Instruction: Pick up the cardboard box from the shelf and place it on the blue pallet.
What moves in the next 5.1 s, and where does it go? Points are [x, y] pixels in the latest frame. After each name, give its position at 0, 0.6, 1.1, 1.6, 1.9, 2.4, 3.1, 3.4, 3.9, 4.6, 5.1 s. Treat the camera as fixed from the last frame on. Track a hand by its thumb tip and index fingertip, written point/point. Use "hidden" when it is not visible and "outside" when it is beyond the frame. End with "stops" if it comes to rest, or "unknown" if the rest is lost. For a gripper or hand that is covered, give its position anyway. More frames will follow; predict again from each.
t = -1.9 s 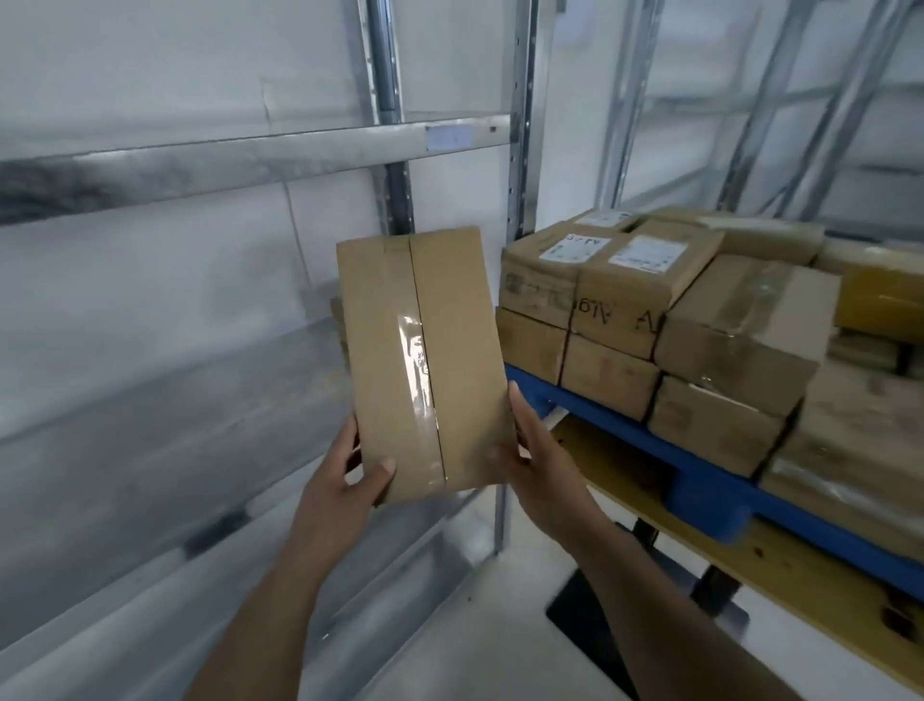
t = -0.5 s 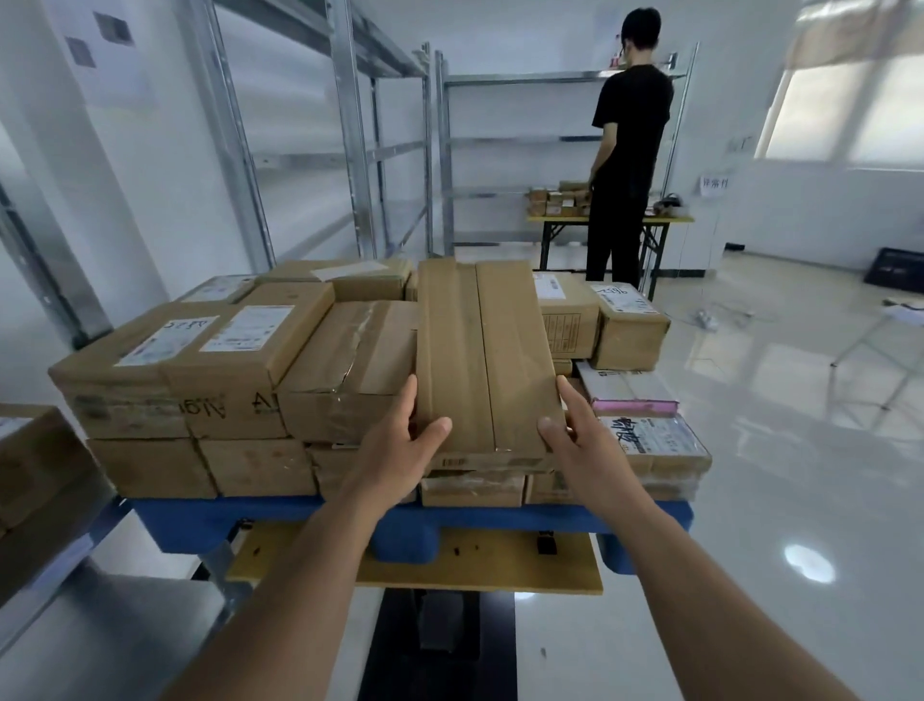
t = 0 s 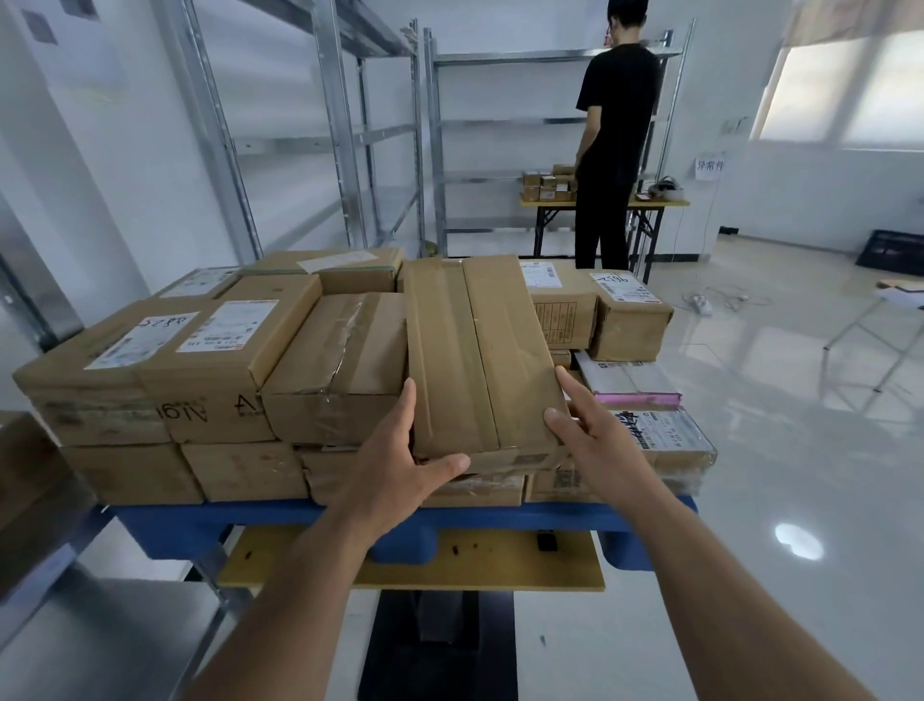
long taped cardboard box: [478, 364] [481, 396] [472, 391] [474, 386] [478, 382] [474, 383] [475, 393] [472, 379] [468, 384] [469, 364] [467, 365]
left hand: [467, 453]/[408, 367] [447, 441]/[416, 379] [433, 427]/[407, 378] [439, 433]/[411, 382] [465, 397]/[437, 337] [475, 341]/[464, 312] [471, 355]/[455, 321] [448, 361]/[434, 324] [424, 445]/[422, 363] [426, 406]/[421, 340] [422, 410]/[419, 346]
right hand: [547, 410]/[558, 362] [526, 442]/[543, 384] [522, 434]/[533, 382] [529, 422]/[542, 374] [540, 369]/[543, 352] [534, 305]/[539, 288] [531, 294]/[529, 284] [530, 309]/[547, 282] [496, 449]/[539, 366] [498, 416]/[524, 347] [493, 422]/[520, 343]

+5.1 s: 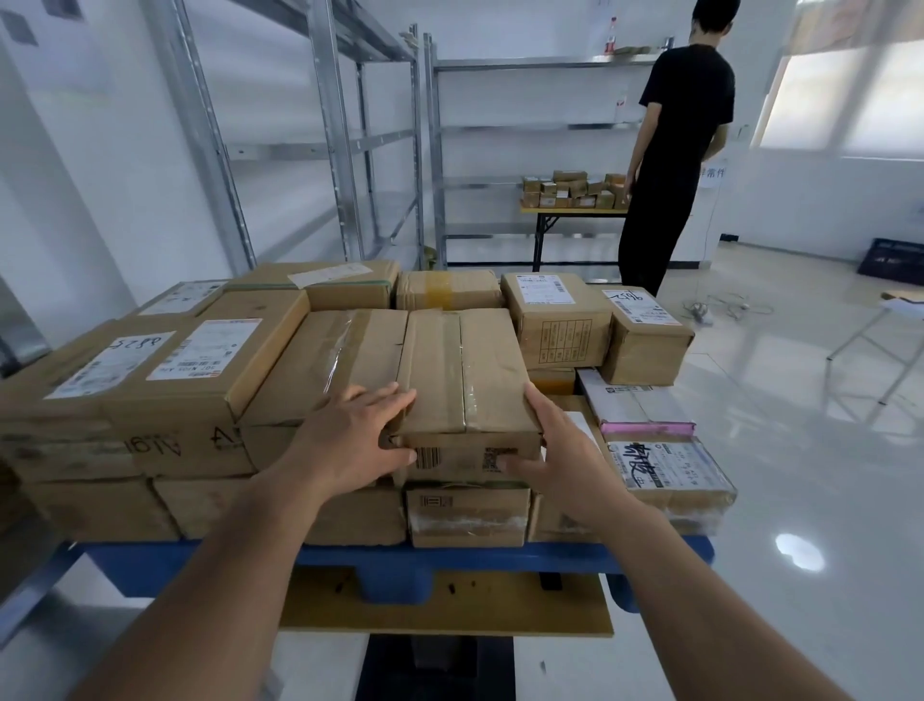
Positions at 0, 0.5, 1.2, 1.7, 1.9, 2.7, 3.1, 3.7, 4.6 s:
cardboard box marked 0555: hidden hidden outside outside outside outside outside outside [476, 402]
left hand: [417, 447]/[415, 375] [417, 553]/[373, 482] outside/[53, 657] outside outside outside outside outside [462, 545]/[397, 425]
right hand: [495, 460]/[524, 372] [471, 524]/[474, 482] [188, 654]/[193, 580] outside outside outside outside outside [572, 503]/[571, 425]

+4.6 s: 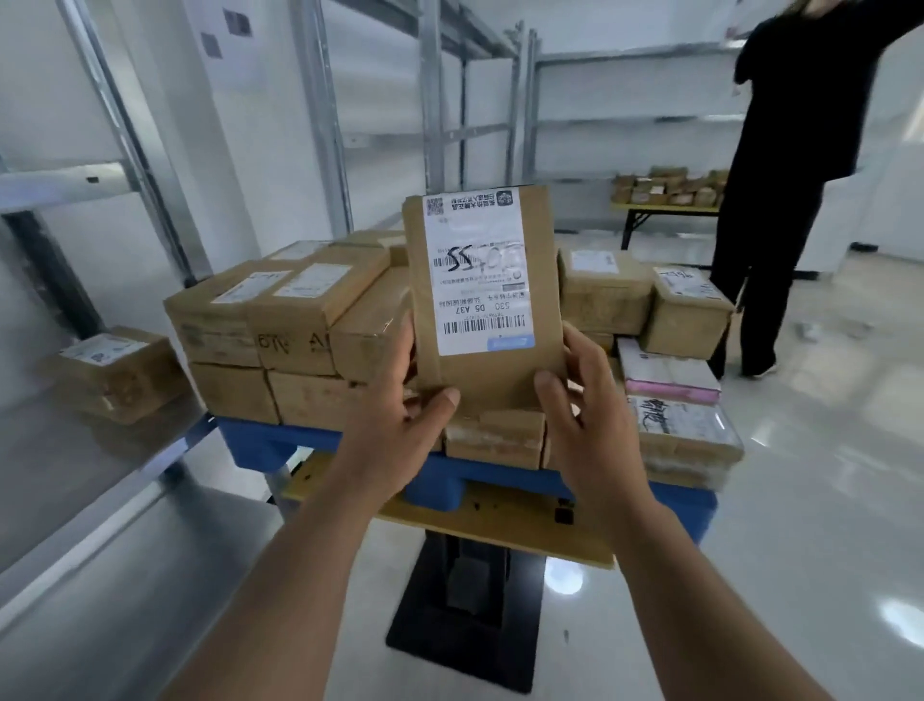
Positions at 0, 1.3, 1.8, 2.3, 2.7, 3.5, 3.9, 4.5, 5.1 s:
cardboard box marked 0555: [484, 299] [604, 353] [607, 351] [606, 339] stops
cardboard box marked 7809: [121, 371] [121, 371] [121, 371] [121, 371] [121, 371] [121, 371] [121, 371] [98, 374] [90, 383]
left hand: [460, 390]/[425, 303] [586, 352]/[572, 331] [582, 356]/[576, 319] [467, 482]/[446, 441] [346, 520]/[317, 475] [36, 443]/[10, 423] [21, 397]/outside [58, 362]/[59, 371] [46, 412]/[32, 385]
right hand: [541, 370]/[550, 319] [634, 354]/[650, 336] [640, 373]/[669, 336] [503, 470]/[504, 464] [370, 513]/[384, 461] [92, 429]/[110, 396] [108, 374]/[124, 352] [126, 353]/[139, 352] [117, 395]/[134, 360]

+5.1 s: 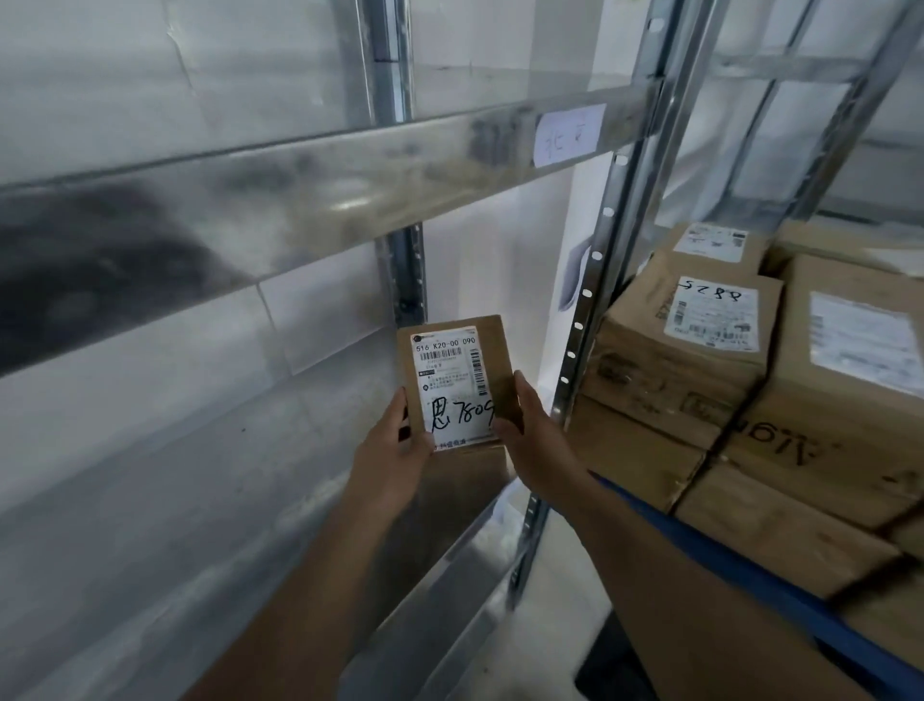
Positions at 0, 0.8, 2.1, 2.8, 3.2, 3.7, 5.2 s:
cardboard box marked 7809: [459, 383] [679, 689] hidden hidden outside outside outside
left hand: [432, 424]/[416, 379] outside unknown
right hand: [497, 417]/[511, 367] outside/[819, 672] unknown

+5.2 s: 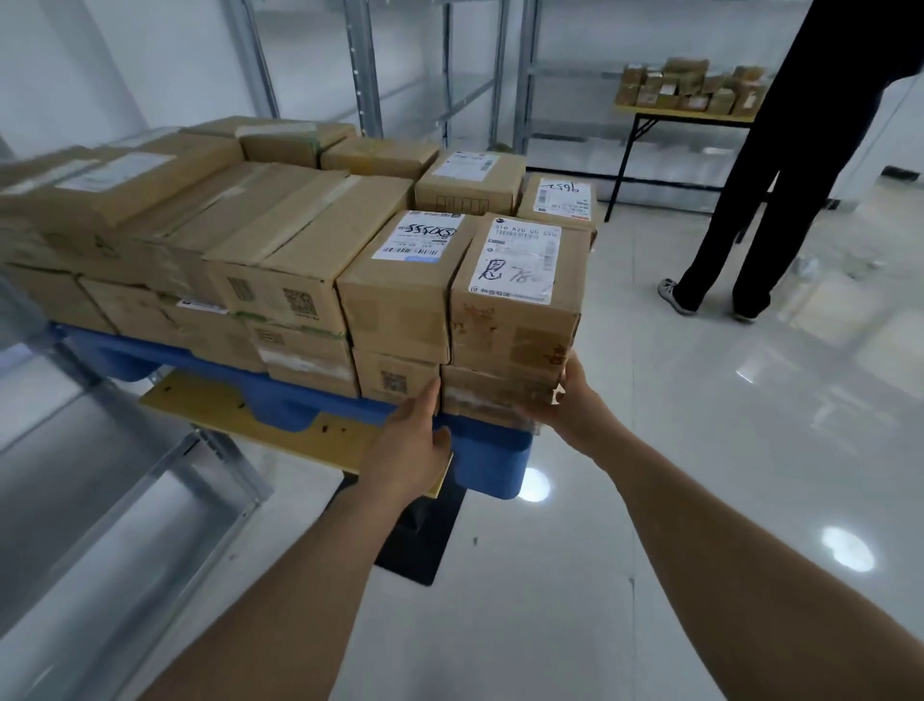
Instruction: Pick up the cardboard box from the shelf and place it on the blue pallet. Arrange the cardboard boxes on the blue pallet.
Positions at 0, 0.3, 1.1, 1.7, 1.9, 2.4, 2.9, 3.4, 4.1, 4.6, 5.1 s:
left hand: [447, 424]/[434, 366] [457, 402]/[446, 349] [436, 404]/[441, 357] [443, 309]/[434, 271] [446, 308]/[434, 262] [656, 324]/[622, 261] [680, 371]/[651, 322] [671, 302]/[639, 266] [644, 263]/[614, 234] [632, 238]/[612, 206] [589, 232]/[558, 207]
right hand: [508, 401]/[540, 342] [509, 398]/[535, 345] [517, 411]/[535, 359] [547, 359]/[562, 304] [555, 369]/[571, 305] [668, 363]/[668, 309] [696, 342]/[699, 298] [676, 286]/[674, 246] [636, 240]/[617, 205] [615, 215]/[600, 163] [584, 225]/[564, 190]

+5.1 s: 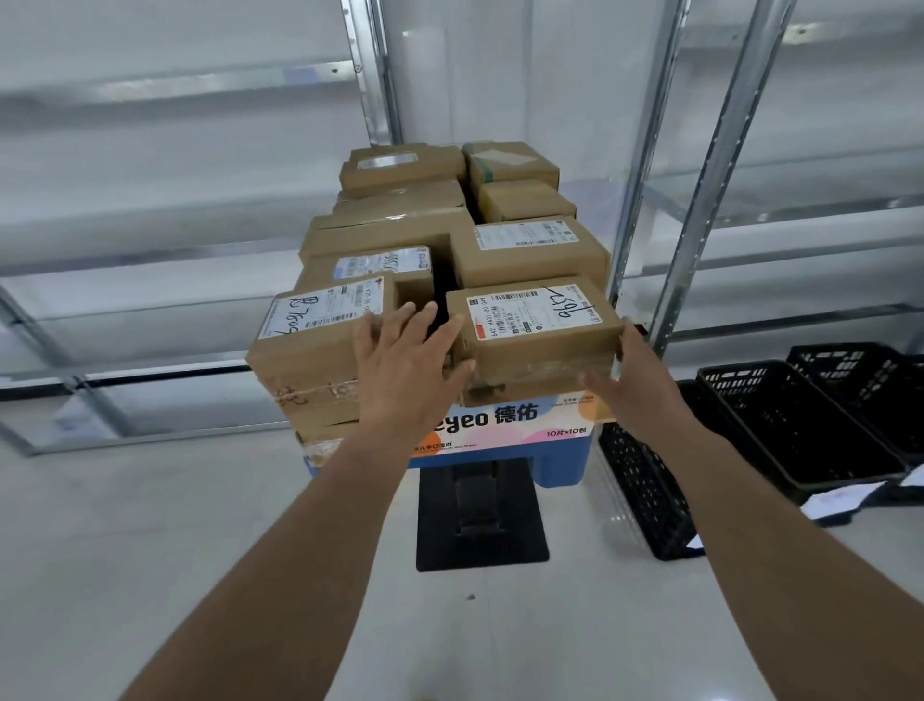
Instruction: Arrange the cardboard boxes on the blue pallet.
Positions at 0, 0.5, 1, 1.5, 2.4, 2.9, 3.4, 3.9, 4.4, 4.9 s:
cardboard box marked 9652: [534, 335] [503, 338] [491, 338] stops
thin brown cardboard box: hidden hidden hidden hidden [579, 307] [579, 307] [579, 307] [571, 302] [556, 302] [555, 300]
left hand: [469, 352]/[456, 304] [421, 339]/[403, 289] [396, 350]/[390, 304] [413, 344]/[408, 310] [491, 299]/[470, 253] [505, 263]/[492, 227] [516, 265]/[498, 233] [541, 246]/[504, 235] [520, 249]/[495, 235] [515, 248]/[495, 233]
right hand: [576, 369]/[605, 317] [562, 369]/[582, 323] [548, 365]/[553, 330] [562, 399]/[572, 395] [626, 384]/[642, 341] [604, 291]/[622, 257] [592, 269]/[598, 246] [601, 288]/[584, 296] [578, 302]/[566, 306] [575, 300]/[564, 319]

